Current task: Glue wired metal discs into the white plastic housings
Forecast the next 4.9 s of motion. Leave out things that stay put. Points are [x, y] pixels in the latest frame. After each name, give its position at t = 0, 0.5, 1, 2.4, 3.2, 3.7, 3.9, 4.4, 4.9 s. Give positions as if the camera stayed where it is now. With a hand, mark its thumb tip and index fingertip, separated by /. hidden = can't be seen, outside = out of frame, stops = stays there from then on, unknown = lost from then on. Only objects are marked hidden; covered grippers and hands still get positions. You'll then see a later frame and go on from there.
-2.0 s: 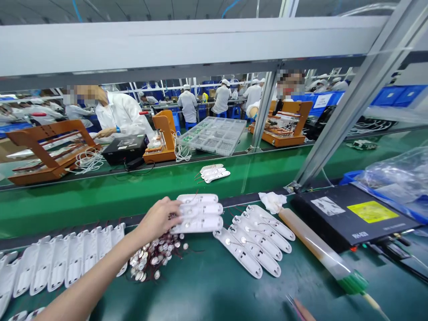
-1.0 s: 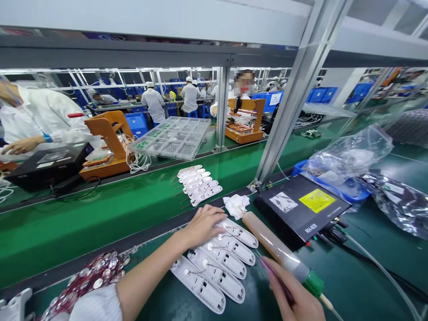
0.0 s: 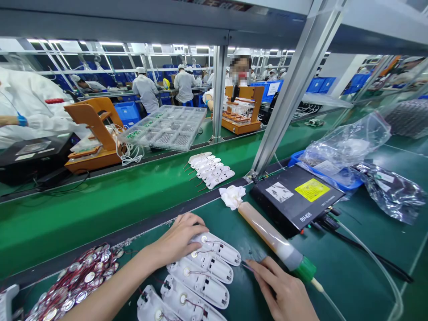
pink tweezers: [251, 268] hidden hidden outside outside outside outside outside outside
bunch of five white housings with wired discs: [197, 278] [198, 280] [196, 285] [197, 288] [196, 288] [198, 287] [197, 290] stops
left hand: [199, 244]/[210, 234] [198, 242]/[210, 233] [197, 246]/[208, 230] [174, 275]/[187, 255] [177, 275]/[187, 258] [144, 311]/[160, 273] [150, 320]/[168, 280] outside/[178, 285] outside/[178, 278]
right hand: [259, 272]/[244, 260] [268, 278]/[244, 259] [261, 290]/[240, 271] outside/[237, 304] outside/[236, 308] outside outside outside outside

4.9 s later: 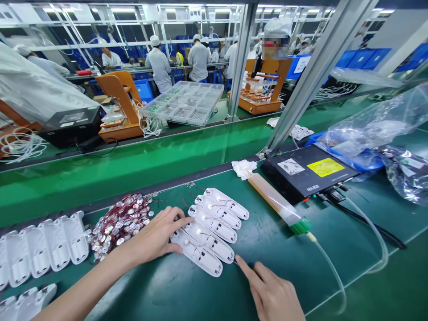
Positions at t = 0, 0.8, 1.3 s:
pink tweezers: [237, 269] [230, 277] hidden
left hand: [183, 248]/[196, 219] [177, 245]/[188, 226] [179, 244]/[188, 225]
right hand: [257, 275]/[238, 255] [247, 290]/[230, 265] [243, 293]/[224, 268]

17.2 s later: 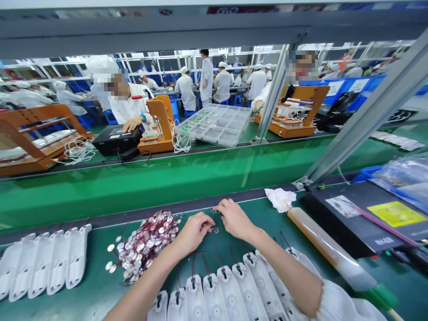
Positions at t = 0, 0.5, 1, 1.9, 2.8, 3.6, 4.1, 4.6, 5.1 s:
left hand: [206, 223]/[212, 225] [196, 227]/[197, 224] [212, 246]/[216, 250] [215, 231]/[214, 234] [286, 280]/[278, 279] [230, 244]/[235, 245] [215, 224]/[214, 227] [237, 235]/[230, 234] outside
right hand: [220, 216]/[216, 209] [223, 229]/[224, 228] [223, 241]/[219, 248] outside outside outside outside outside outside

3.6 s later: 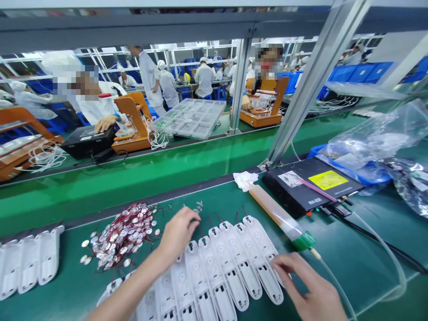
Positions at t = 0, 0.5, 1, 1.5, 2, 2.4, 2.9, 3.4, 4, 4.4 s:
left hand: [198, 223]/[202, 223] [187, 209]/[187, 212] [199, 213]/[196, 214] [242, 273]/[237, 275] [181, 204]/[187, 202] [183, 203]/[184, 206] [220, 245]/[217, 248] [228, 265]/[221, 264] [191, 211]/[194, 211] [187, 208]/[187, 210]
right hand: [279, 267]/[273, 266] [301, 293]/[285, 292] [300, 303]/[278, 291] [254, 277]/[240, 274] [280, 282]/[272, 274] [278, 296]/[261, 294] [272, 293]/[255, 283] [246, 285]/[233, 284] [270, 289]/[263, 284] [265, 292]/[253, 295]

